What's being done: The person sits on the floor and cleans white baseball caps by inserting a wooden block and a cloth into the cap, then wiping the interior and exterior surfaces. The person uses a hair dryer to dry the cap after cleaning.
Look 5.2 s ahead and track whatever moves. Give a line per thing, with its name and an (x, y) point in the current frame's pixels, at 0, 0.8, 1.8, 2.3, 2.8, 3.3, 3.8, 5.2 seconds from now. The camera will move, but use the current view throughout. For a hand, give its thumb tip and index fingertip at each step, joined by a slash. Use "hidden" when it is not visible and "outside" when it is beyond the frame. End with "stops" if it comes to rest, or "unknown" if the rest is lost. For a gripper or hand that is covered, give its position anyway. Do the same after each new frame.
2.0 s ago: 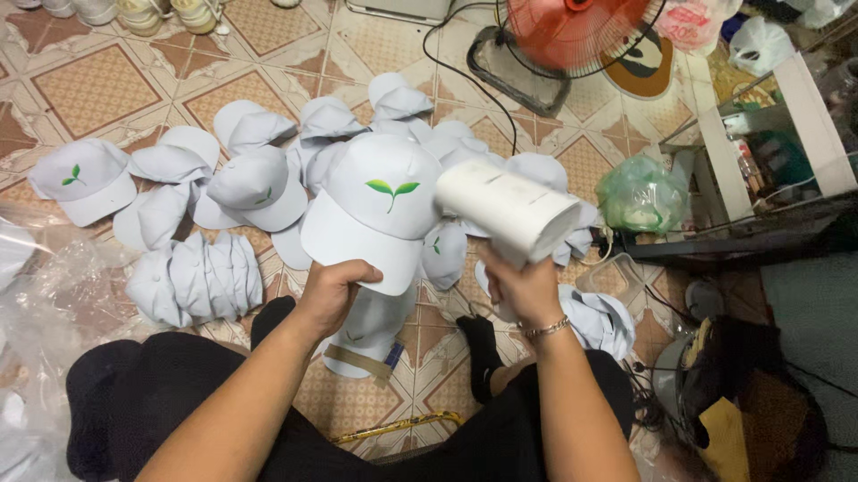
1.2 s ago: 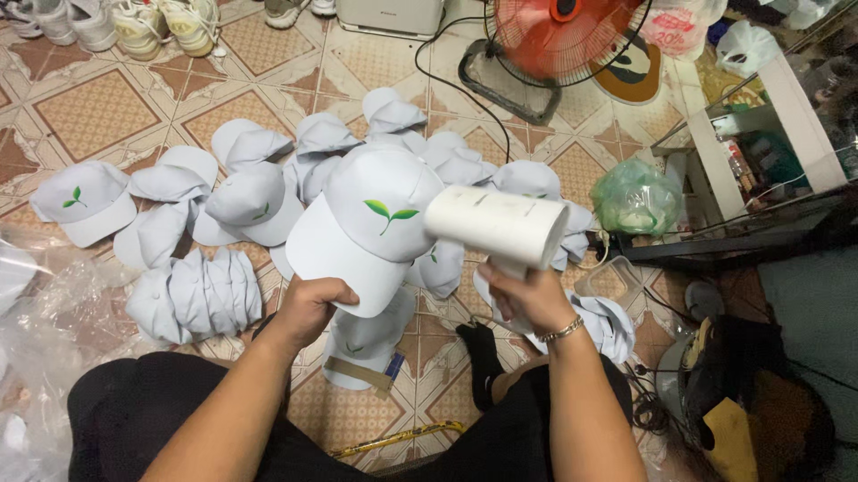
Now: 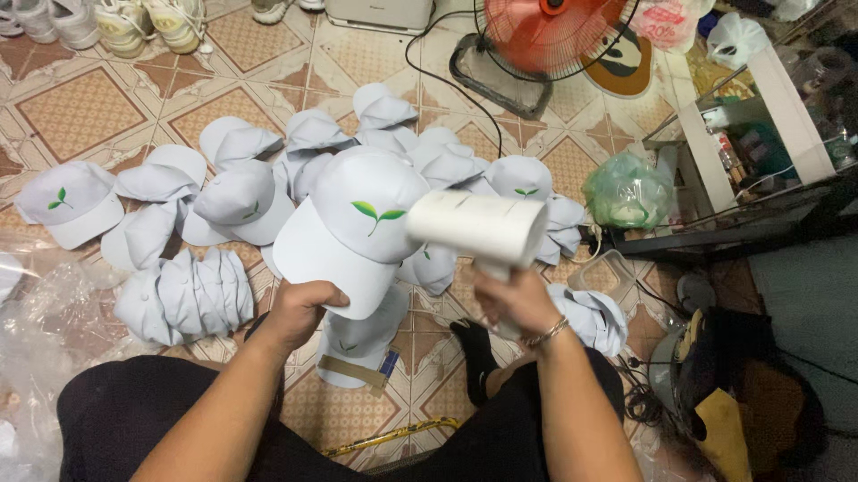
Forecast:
white baseball cap with green sprout logo: (351, 228) (343, 216) (329, 205) (331, 209) (330, 202) (361, 227) (375, 236) (381, 247)
white handheld dryer / steamer: (480, 232) (457, 237) (432, 244) (439, 239) (425, 254) (506, 212) (449, 235) (457, 229)
yellow, navy and green cloth stuffing: hidden hidden hidden hidden hidden (305, 214) (337, 213) (341, 226)
left hand: (335, 295)/(346, 277) (354, 286)/(358, 265) (363, 285)/(360, 260) (366, 287)/(363, 263) (369, 286)/(363, 262) (356, 275)/(343, 240) (367, 289)/(372, 241) (357, 311)/(376, 257)
right hand: (463, 274)/(470, 262) (429, 277)/(438, 272) (413, 280)/(420, 285) (414, 281)/(423, 281) (407, 289)/(415, 292) (480, 253)/(487, 245) (450, 272)/(457, 262) (454, 274)/(459, 264)

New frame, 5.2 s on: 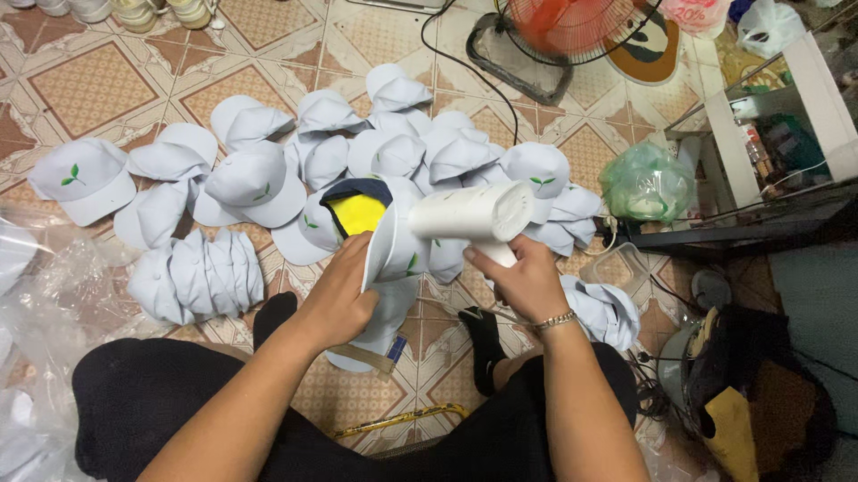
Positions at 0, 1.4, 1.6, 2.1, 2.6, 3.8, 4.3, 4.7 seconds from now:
white baseball cap with green sprout logo: (395, 232) (377, 234) (376, 232) (379, 245) (374, 228) (374, 209) (366, 208) (360, 210)
white handheld dryer / steamer: (473, 216) (455, 239) (428, 283) (453, 246) (434, 266) (489, 207) (485, 208) (470, 215)
yellow, navy and green cloth stuffing: (355, 209) (346, 207) (342, 218) (346, 218) (340, 214) (331, 179) (323, 176) (319, 182)
left hand: (369, 295)/(390, 241) (364, 284)/(380, 229) (368, 287)/(379, 237) (369, 288)/(378, 241) (366, 289)/(374, 246) (344, 297)/(351, 251) (348, 295)/(344, 284) (341, 290)/(350, 259)
right hand: (469, 262)/(474, 252) (462, 284)/(466, 258) (460, 298)/(460, 274) (469, 292)/(473, 269) (454, 292)/(459, 264) (489, 238)/(487, 243) (479, 253)/(481, 247) (469, 255)/(474, 248)

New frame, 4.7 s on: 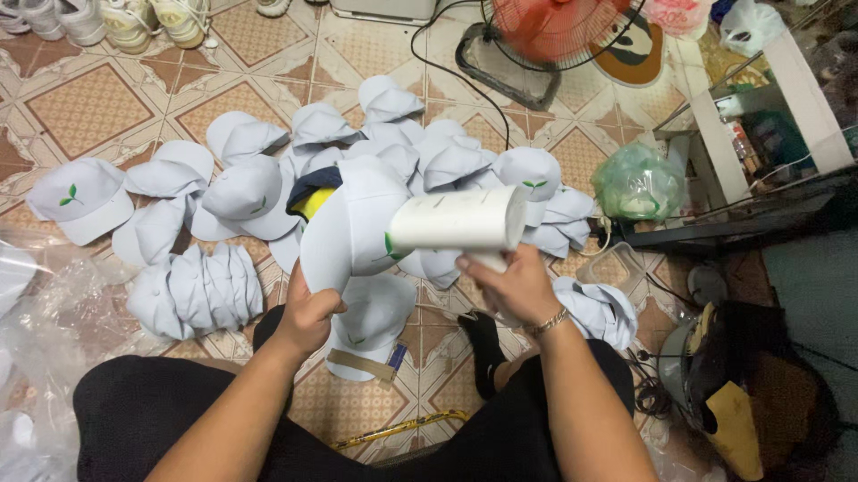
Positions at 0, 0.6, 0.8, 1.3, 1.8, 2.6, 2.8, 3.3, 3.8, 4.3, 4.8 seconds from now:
white baseball cap with green sprout logo: (354, 221) (368, 221) (357, 221) (370, 228) (361, 234) (352, 224) (349, 226) (345, 224) (345, 229) (344, 225) (332, 221)
white handheld dryer / steamer: (461, 222) (464, 203) (439, 230) (453, 207) (445, 218) (460, 224) (469, 214) (460, 225) (461, 216) (496, 198) (434, 220)
yellow, navy and green cloth stuffing: (312, 195) (318, 204) (316, 207) (321, 211) (319, 213) (308, 197) (306, 193) (304, 195) (305, 195) hidden hidden
left hand: (337, 301)/(345, 270) (349, 302)/(352, 226) (351, 302)/(356, 229) (354, 303)/(361, 230) (350, 302)/(359, 233) (326, 306)/(334, 280) (335, 306)/(323, 308) (335, 307)/(320, 311) (333, 298)/(331, 303) (304, 240)/(321, 216) (337, 271)/(336, 227)
right hand: (461, 261)/(466, 254) (454, 251)/(461, 251) (447, 260)/(452, 255) (445, 255)/(453, 255) (446, 258)/(453, 252) (463, 253)/(465, 253) (464, 255)/(467, 252) (463, 265)/(467, 259) (459, 259)/(464, 254) (476, 232)/(484, 233) (428, 255)/(438, 244)

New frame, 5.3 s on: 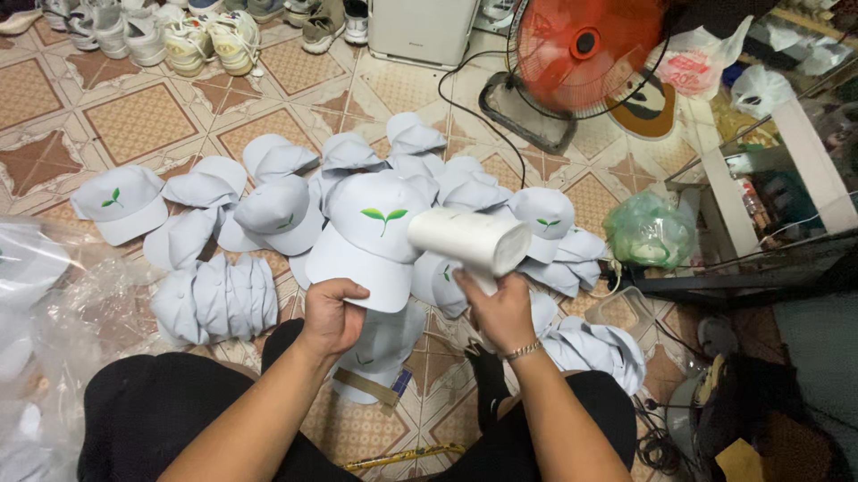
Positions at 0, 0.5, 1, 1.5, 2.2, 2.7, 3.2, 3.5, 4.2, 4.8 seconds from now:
white baseball cap with green sprout logo: (367, 238) (367, 250) (375, 253) (416, 243) (398, 226) (382, 231) (370, 228) (369, 229) (367, 229) (358, 226)
white handheld dryer / steamer: (469, 242) (478, 256) (504, 230) (543, 223) (535, 228) (504, 240) (489, 251) (494, 248) (490, 245) (462, 264)
yellow, navy and green cloth stuffing: hidden hidden hidden (413, 296) (416, 271) (411, 277) (400, 277) (400, 276) (400, 276) (388, 274)
left hand: (361, 289)/(369, 249) (342, 295)/(366, 248) (327, 290)/(359, 248) (283, 241)/(365, 217) (356, 245)/(377, 234) (355, 258)/(370, 240) (350, 259)/(367, 240) stops
right hand: (454, 280)/(463, 276) (482, 286)/(487, 273) (494, 270)/(503, 265) (501, 252)/(510, 249) (504, 252)/(505, 250) (482, 272)/(489, 266) (475, 287)/(481, 261) (474, 287)/(480, 259) (473, 284)/(484, 264) (456, 293)/(467, 266)

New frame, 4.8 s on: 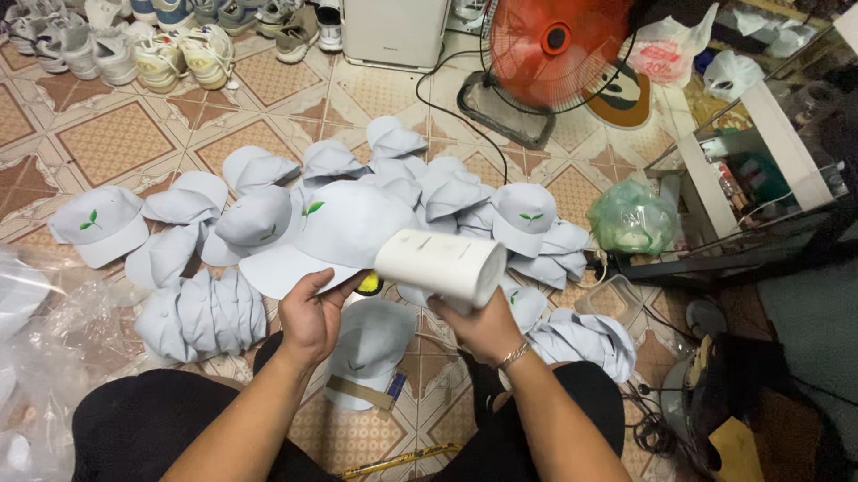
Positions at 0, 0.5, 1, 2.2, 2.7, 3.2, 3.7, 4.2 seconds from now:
white baseball cap with green sprout logo: (335, 237) (336, 237) (339, 236) (337, 234) (403, 268) (396, 255) (344, 233) (335, 225)
white handheld dryer / steamer: (441, 266) (451, 264) (469, 242) (478, 234) (511, 233) (495, 255) (462, 257) (452, 267)
yellow, navy and green cloth stuffing: (369, 283) (368, 285) (371, 284) (368, 283) (446, 340) (400, 324) (378, 299) (357, 317)
left hand: (325, 271)/(342, 248) (321, 272)/(335, 248) (323, 274)/(337, 248) (311, 272)/(325, 242) (319, 238)/(370, 234) (336, 265)/(373, 241) (341, 257)/(327, 224) (359, 268)/(319, 224)
right hand: (437, 296)/(447, 268) (447, 295)/(454, 264) (453, 283)/(463, 257) (461, 269)/(471, 259) (476, 265)/(480, 260) (442, 281)/(460, 268) (450, 295)/(455, 276) (446, 297)/(449, 283)

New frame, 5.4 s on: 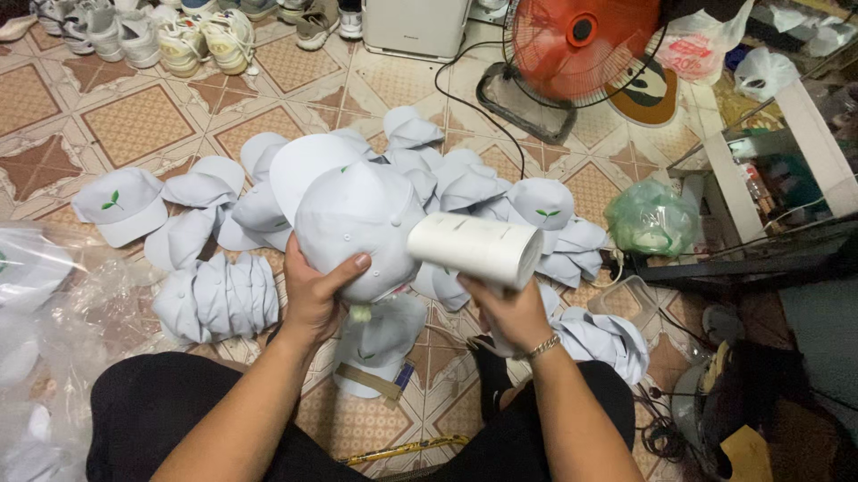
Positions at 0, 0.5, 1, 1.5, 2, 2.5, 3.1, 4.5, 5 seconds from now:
white baseball cap with green sprout logo: (349, 218) (362, 231) (368, 234) (379, 243) (412, 270) (422, 252) (373, 217) stops
white handheld dryer / steamer: (476, 250) (479, 254) (489, 255) (533, 230) (540, 242) (550, 247) (470, 265) (486, 251) (464, 275)
yellow, navy and green cloth stuffing: (362, 311) (371, 313) (368, 319) (356, 327) (347, 326) (373, 308) (380, 283) (371, 283) (351, 287)
left hand: (364, 260)/(336, 214) (348, 258)/(345, 214) (341, 263)/(345, 217) (319, 250)/(351, 231) (319, 227)/(377, 231) (388, 283)/(390, 229) (388, 274)/(311, 190) (376, 272)/(313, 200) (359, 255)/(354, 219)
right hand: (461, 290)/(467, 276) (472, 286)/(477, 268) (484, 290)/(490, 268) (504, 264)/(520, 249) (499, 252)/(491, 245) (514, 241)/(508, 245) (464, 300)/(469, 272) (474, 297)/(481, 273) (463, 305)/(466, 280)

